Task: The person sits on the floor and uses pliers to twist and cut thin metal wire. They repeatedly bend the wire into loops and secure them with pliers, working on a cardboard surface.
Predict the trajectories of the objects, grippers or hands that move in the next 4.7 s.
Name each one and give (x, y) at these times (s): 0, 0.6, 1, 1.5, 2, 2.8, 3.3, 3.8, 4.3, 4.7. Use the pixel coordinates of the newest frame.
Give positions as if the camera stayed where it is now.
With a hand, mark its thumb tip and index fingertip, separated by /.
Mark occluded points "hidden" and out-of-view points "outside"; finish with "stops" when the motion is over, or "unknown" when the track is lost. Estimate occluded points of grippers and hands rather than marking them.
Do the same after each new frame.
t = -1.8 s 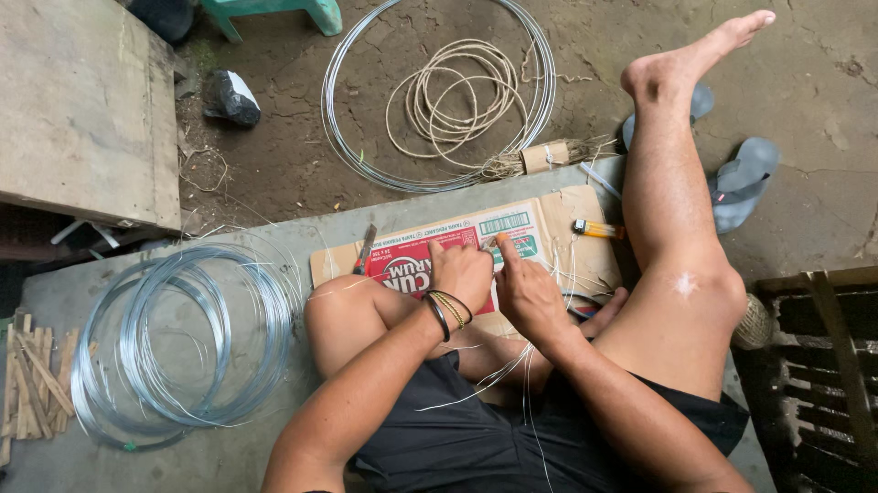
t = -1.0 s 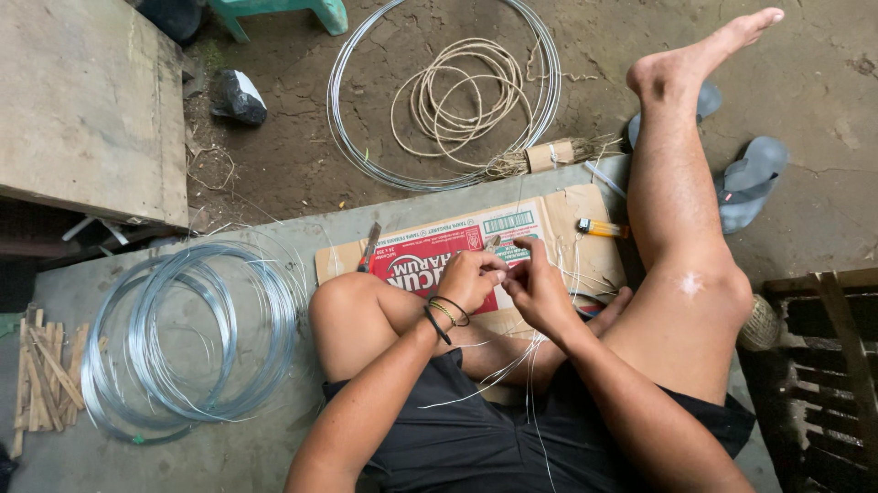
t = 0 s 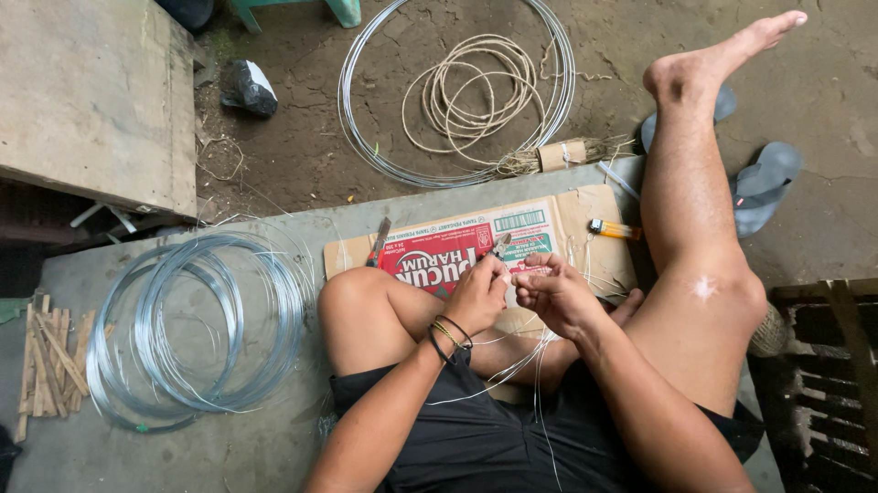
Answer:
right hand: (526, 275)/(527, 258) (514, 279)/(517, 274) (513, 280)/(517, 274) (509, 273)/(507, 273) (513, 273)/(515, 275) (520, 267)/(515, 269) (511, 281)/(509, 261) (512, 271)/(514, 284) (506, 281)/(503, 267) (512, 277)/(511, 289)

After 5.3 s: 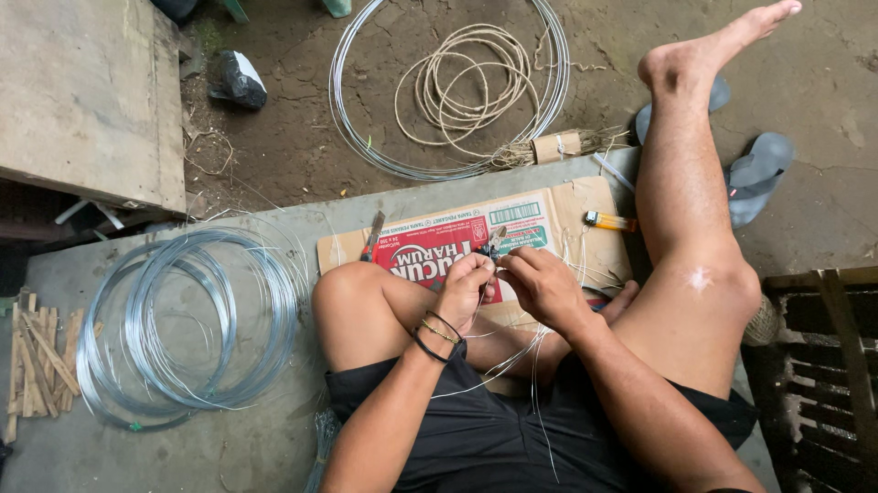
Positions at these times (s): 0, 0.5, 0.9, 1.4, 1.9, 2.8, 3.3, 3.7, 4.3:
thin wire piece with looped end: (497, 267) (497, 271) (493, 272) (498, 273) (490, 274) (499, 262) (500, 268) (527, 263) (605, 268)
left hand: (490, 268)/(490, 272) (494, 271)/(496, 278) (491, 264)/(492, 272) (499, 268)/(500, 278) (484, 268)/(486, 276) (483, 264)/(486, 273) (487, 261)/(491, 268) (522, 274)/(521, 251) (599, 272)/(614, 255)
right hand: (504, 276)/(501, 261) (503, 274)/(509, 281) (500, 273)/(504, 271) (504, 278)/(512, 285) (494, 283)/(497, 272) (517, 262)/(508, 255) (509, 275)/(506, 263) (532, 269)/(535, 256) (608, 272)/(619, 263)

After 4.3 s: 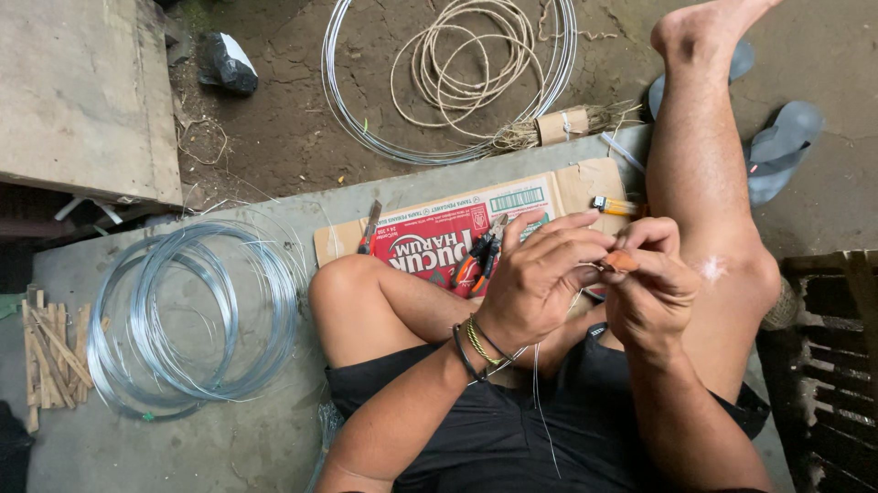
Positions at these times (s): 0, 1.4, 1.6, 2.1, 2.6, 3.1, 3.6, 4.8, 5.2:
thin wire piece with looped end: (598, 267) (566, 242) hidden hidden hidden hidden (581, 237) (475, 290) (555, 251)
bunch of cut wire pieces: (536, 359) (537, 330) (538, 332) (423, 202) (454, 245) (463, 245) (463, 241) (472, 242) (472, 242)
dark-handled steel pliers: (553, 311) (553, 311) (524, 291) (531, 278) (519, 282) (513, 290) (534, 300) stops
left hand: (592, 272)/(607, 254) (565, 300)/(524, 271) (548, 310)/(535, 272) (440, 211)/(437, 194) (468, 236)/(461, 228) (478, 241)/(466, 228) (473, 237)/(471, 235) (502, 202)/(514, 194) (552, 258)/(557, 249)
right hand: (601, 270)/(613, 261) (570, 248)/(578, 215) (563, 243)/(573, 211) (569, 268)/(559, 234) (554, 277)/(537, 249) (508, 278)/(508, 268) (518, 261)/(504, 251) (468, 371)/(472, 348) (569, 237)/(551, 230)

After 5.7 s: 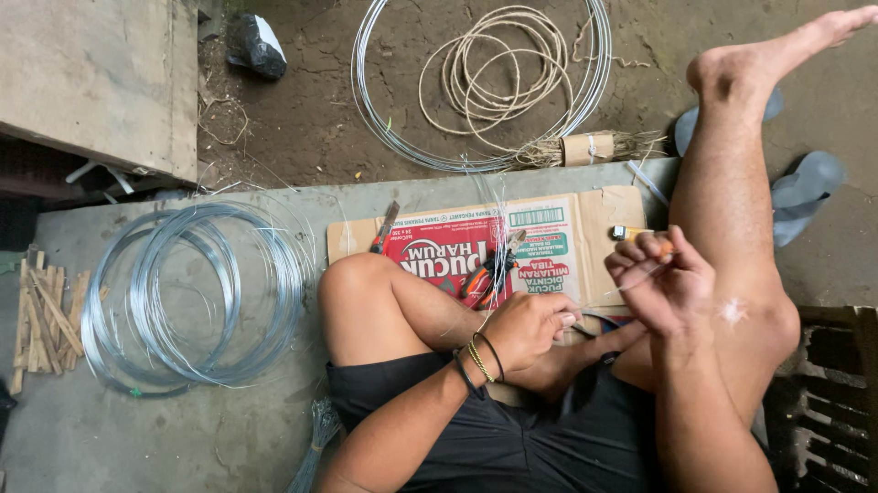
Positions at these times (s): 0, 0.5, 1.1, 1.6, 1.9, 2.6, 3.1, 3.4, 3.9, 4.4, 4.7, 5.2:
thin wire piece with looped end: (620, 289) (637, 301) (552, 261) (552, 268) (552, 265) (545, 295) (592, 268) (559, 353) (584, 345) (597, 344) (604, 344) (617, 316)
long thin wire piece: hidden hidden hidden hidden hidden (377, 322) (408, 392) (460, 426) (478, 380) (488, 418) (485, 408) (500, 457)
left hand: (572, 315)/(577, 315) (410, 242)/(420, 231) (371, 248)/(372, 244) (361, 243)/(360, 226) (358, 241)/(348, 215) (495, 276)/(501, 271) (507, 384)/(512, 375) (536, 383)/(516, 302) (541, 325)/(545, 310) (552, 368)/(553, 316) (447, 295)/(432, 265) (489, 317)/(483, 276)
right hand: (680, 227)/(672, 257) (693, 208)/(657, 216) (546, 242)/(573, 213) (545, 246)/(567, 221) (544, 248)/(564, 222) (585, 243)/(574, 242) (595, 264)/(580, 267) (557, 310)/(545, 308) (546, 363)/(576, 322) (516, 407)/(510, 389) (616, 360)/(620, 348) (627, 332)/(627, 313)

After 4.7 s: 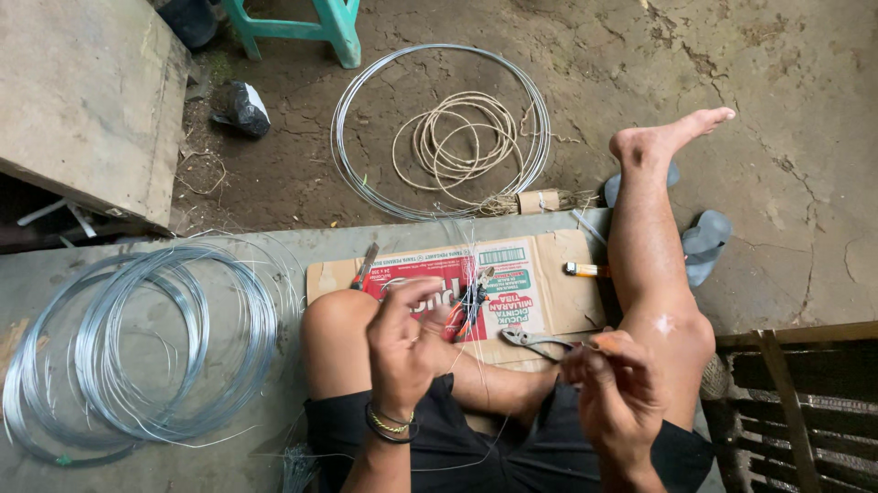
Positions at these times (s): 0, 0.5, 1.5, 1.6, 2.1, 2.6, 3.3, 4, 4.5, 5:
thin wire piece with looped end: (583, 345) (591, 323) (554, 340) (554, 340) (538, 333) (533, 333) (527, 336) hidden hidden hidden
long thin wire piece: (487, 404) (505, 445) (529, 434) (528, 436) (526, 433) (526, 426) (524, 436) (529, 444) (525, 445) (524, 434)
left hand: (450, 303)/(437, 276) (488, 320)/(483, 284) (546, 352)/(541, 332) (545, 354)/(542, 337) (532, 340)/(520, 337) (527, 341)/(519, 333) (519, 338)/(514, 324) (524, 381)/(529, 361) (536, 362)/(531, 348) (521, 349)/(516, 350)
right hand: (594, 360)/(597, 346) (600, 337)/(599, 319) (557, 346)/(563, 332) (556, 348)/(560, 334) (536, 359)/(542, 331) (537, 340)/(543, 331) (528, 343)/(528, 338) (540, 361)/(534, 362) (541, 358)/(542, 358) (531, 352)/(536, 351)

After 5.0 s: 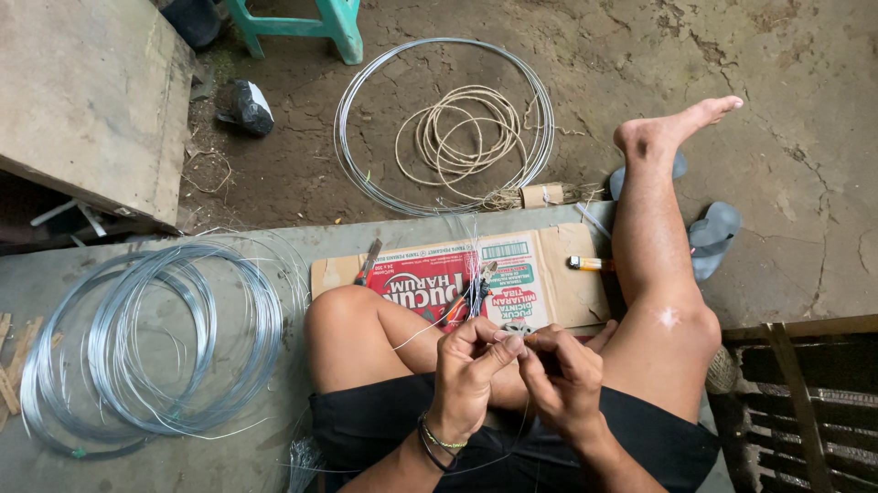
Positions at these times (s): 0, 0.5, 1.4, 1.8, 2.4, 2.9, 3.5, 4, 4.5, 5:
thin wire piece with looped end: hidden hidden (506, 358) (539, 378) (586, 406) (585, 408) (585, 410) (580, 370) (577, 279) (556, 263)
long thin wire piece: (520, 427) (508, 444) (509, 434) (500, 444) (519, 438) (500, 452) (514, 423) (514, 420) (503, 379) (498, 373)
left hand: (516, 343)/(511, 344) (530, 386)/(531, 377) (527, 364)/(513, 349) (527, 366)/(524, 359) (496, 333)/(495, 338) (530, 380)/(526, 365) (513, 321)/(503, 328) (486, 320)/(479, 329) (474, 310)/(472, 312) (438, 278)/(440, 282)
right hand: (527, 346)/(531, 345) (551, 379)/(547, 375) (523, 368)/(526, 367) (534, 374)/(537, 373) (501, 351)/(508, 345) (540, 375)/(536, 372) (517, 342)/(521, 339) (491, 341)/(496, 337) (507, 308)/(495, 298) (539, 355)/(538, 324)

